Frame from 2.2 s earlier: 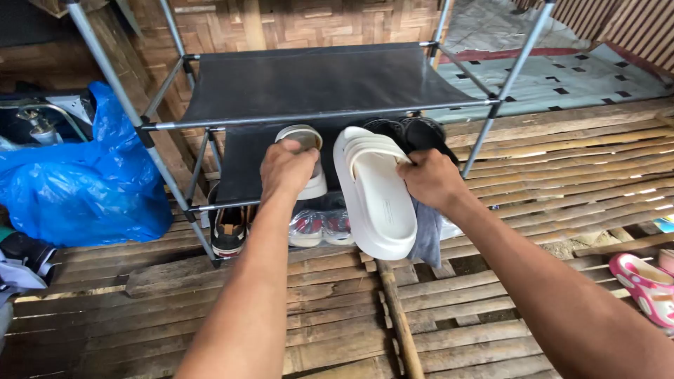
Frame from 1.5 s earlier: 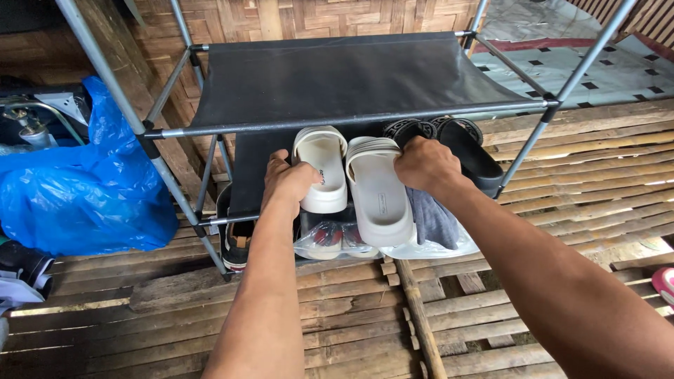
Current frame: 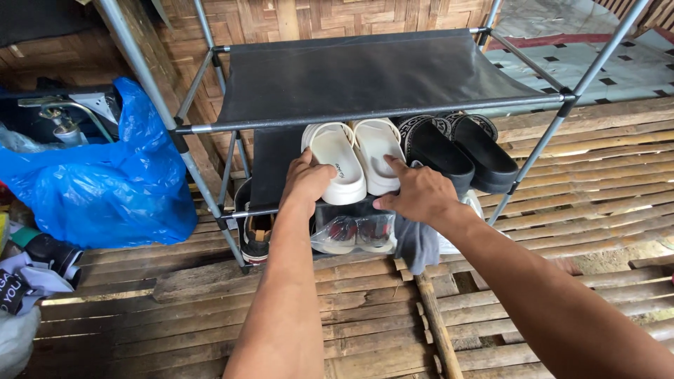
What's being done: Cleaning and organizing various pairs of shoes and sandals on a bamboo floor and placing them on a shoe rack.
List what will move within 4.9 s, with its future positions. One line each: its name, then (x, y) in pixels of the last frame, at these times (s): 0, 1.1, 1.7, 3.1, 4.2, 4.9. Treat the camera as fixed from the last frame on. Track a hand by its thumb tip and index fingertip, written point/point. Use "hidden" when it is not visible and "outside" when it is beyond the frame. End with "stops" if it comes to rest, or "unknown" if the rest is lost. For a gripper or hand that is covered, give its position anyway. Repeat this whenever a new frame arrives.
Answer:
white platform slide sandal: (337, 163) (332, 164) (335, 166) (312, 165) (312, 165) hidden
white platform slide sandal: (378, 155) (379, 160) (381, 159) (383, 165) (374, 171) (374, 171)
gray-blue cloth: (417, 244) (434, 258) (434, 256) (475, 243) outside outside
left hand: (334, 171)/(307, 148) (332, 174)/(306, 151) (330, 171)/(317, 158) (393, 145)/(387, 129) (653, 221)/(651, 211) outside
right hand: (375, 204)/(390, 155) (393, 216)/(397, 175) (404, 209)/(400, 175) (443, 201)/(446, 176) outside outside

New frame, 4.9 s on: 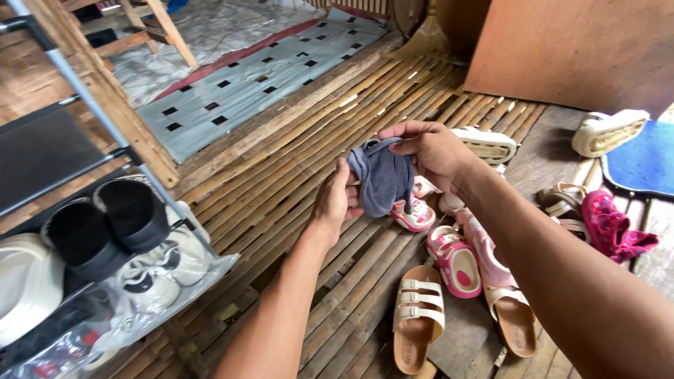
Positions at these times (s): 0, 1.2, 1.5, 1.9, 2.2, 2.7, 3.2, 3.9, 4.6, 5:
gray-blue cloth: (381, 177) (437, 178) (440, 171) (435, 169) (437, 170) (439, 171) (407, 192) (286, 271) (328, 224) (332, 230)
cream two-strap slide sandal: (482, 145) (482, 145) (468, 135) (467, 140) (465, 141) (476, 138) (426, 135) (354, 281) (334, 283) (334, 283)
left hand: (343, 160)/(366, 177) (448, 145)/(438, 150) (449, 148)/(443, 152) (443, 146)/(437, 147) (447, 147)/(443, 152) (443, 152)/(436, 150) (409, 157)/(402, 160) (302, 228)/(298, 231) (304, 196)/(319, 199) (301, 199)/(314, 200)
right hand: (393, 147)/(382, 136) (450, 137)/(456, 132) (460, 138)/(476, 112) (457, 151)/(470, 124) (462, 150)/(463, 120) (478, 148)/(493, 132) (422, 160)/(442, 126) (329, 247)/(338, 255) (346, 196)/(332, 197) (351, 204)/(344, 209)

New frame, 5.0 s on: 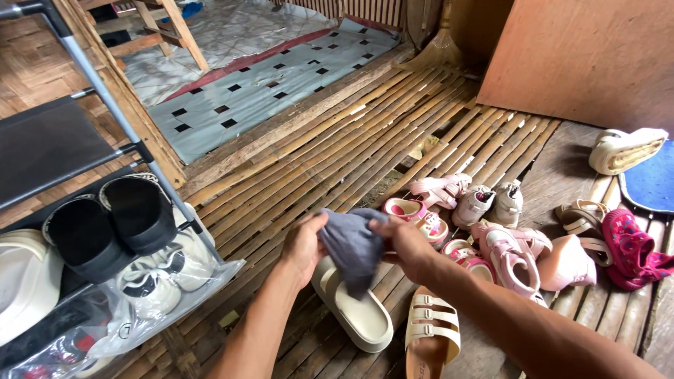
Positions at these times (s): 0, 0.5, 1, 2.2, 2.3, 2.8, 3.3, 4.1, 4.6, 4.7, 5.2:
gray-blue cloth: (353, 246) (354, 237) (347, 214) (352, 236) (353, 241) (358, 266) (362, 250) (356, 207) (378, 222) (372, 246) (370, 225)
left hand: (322, 213)/(335, 215) (314, 202)/(315, 221) (279, 187)/(293, 190) (310, 201)/(301, 192) (306, 217)/(310, 194) (324, 256)/(320, 256) (311, 245)/(320, 245) (302, 174)/(299, 154) (309, 158)/(307, 162) (318, 172)/(313, 176) (335, 215)/(319, 175)
right hand: (374, 221)/(365, 225) (384, 195)/(382, 200) (400, 193)/(396, 174) (401, 195)/(409, 197) (406, 184)/(409, 190) (395, 235)/(393, 239) (411, 212)/(411, 202) (412, 178)/(411, 179) (412, 163)/(397, 173) (405, 226)/(396, 190) (416, 202)/(408, 186)

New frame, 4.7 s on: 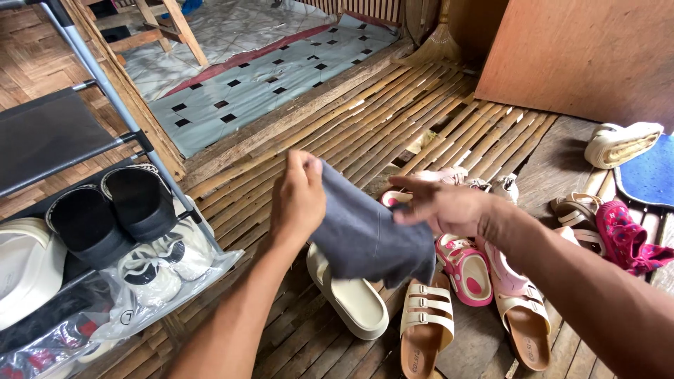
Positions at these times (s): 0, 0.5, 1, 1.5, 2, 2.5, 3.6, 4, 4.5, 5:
gray-blue cloth: (369, 234) (367, 215) (374, 231) (384, 229) (380, 216) (380, 253) (328, 219) (329, 254) (350, 270) (341, 267)
cream two-strap slide sandal: (351, 294) (351, 294) (351, 294) (351, 294) (351, 294) (351, 290) (313, 280) (323, 300) (330, 299) (320, 293)
left hand: (315, 161)/(310, 166) (333, 204)/(317, 166) (352, 230)/(340, 224) (380, 209)/(390, 215) (367, 199)/(368, 217) (342, 252)/(333, 248) (315, 266)/(299, 228) (319, 270)/(316, 242) (320, 290)/(324, 256) (321, 281)/(313, 256)
right hand: (401, 215)/(392, 181) (412, 192)/(404, 176) (413, 210)/(399, 198) (384, 198)/(377, 211) (385, 198)/(374, 197) (380, 234)/(376, 231) (334, 225)/(331, 201) (333, 259)/(328, 243) (352, 275)/(344, 259) (351, 276)/(336, 251)

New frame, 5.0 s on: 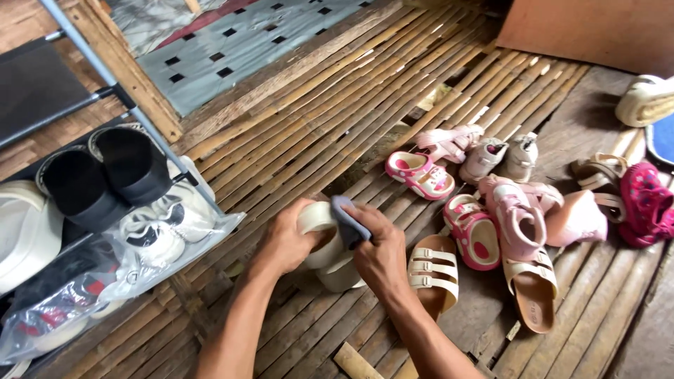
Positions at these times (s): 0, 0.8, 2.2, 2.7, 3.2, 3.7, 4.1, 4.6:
gray-blue cloth: (349, 220) (349, 224) (326, 221) (373, 220) (361, 205) (332, 214) (376, 218) (364, 203)
cream two-strap slide sandal: (326, 246) (327, 245) (336, 254) (340, 243) (345, 240) (337, 255) (344, 243) (341, 240)
left hand: (328, 234)/(320, 209) (320, 235)/(314, 206) (315, 243)/(302, 220) (335, 230)/(327, 202) (338, 225)/(332, 198) (335, 228)/(320, 201) (338, 232)/(330, 200) (335, 222)/(327, 189)
right hand: (359, 230)/(344, 204) (366, 242)/(344, 209) (335, 237)/(320, 206) (368, 224)/(362, 225) (359, 211)/(354, 200) (344, 237)/(328, 201) (371, 224)/(362, 214) (360, 206)/(356, 197)

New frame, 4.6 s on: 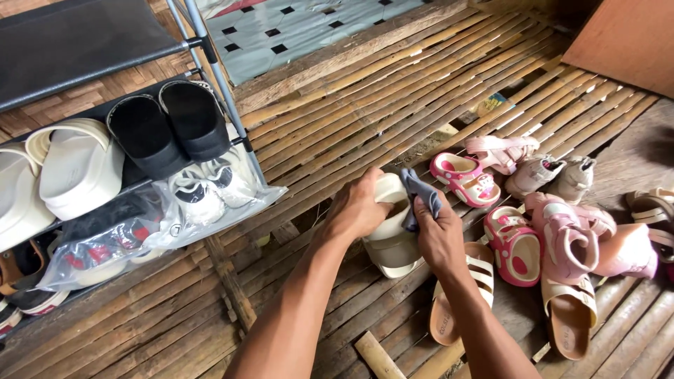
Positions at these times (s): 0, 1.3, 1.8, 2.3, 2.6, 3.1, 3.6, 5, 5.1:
gray-blue cloth: (420, 196) (430, 180) (400, 174) (441, 167) (405, 180) (388, 166) (416, 175) (422, 161) (415, 162)
cream two-strap slide sandal: (391, 228) (393, 216) (383, 225) (393, 222) (384, 233) (385, 234) (378, 214) (371, 182) (370, 184)
left hand: (388, 210)/(384, 176) (409, 198)/(402, 170) (389, 181)/(386, 157) (404, 202)/(406, 169) (403, 190)/(396, 177) (395, 196)/(387, 185) (387, 192)/(372, 165) (373, 163)/(351, 138) (364, 161)/(350, 136)
right hand: (417, 198)/(412, 189) (426, 190)/(421, 171) (394, 200)/(391, 168) (434, 173)/(434, 156) (405, 208)/(398, 180) (386, 197)/(380, 158) (408, 176)/(406, 153) (414, 168)/(410, 143) (408, 175)/(406, 148)

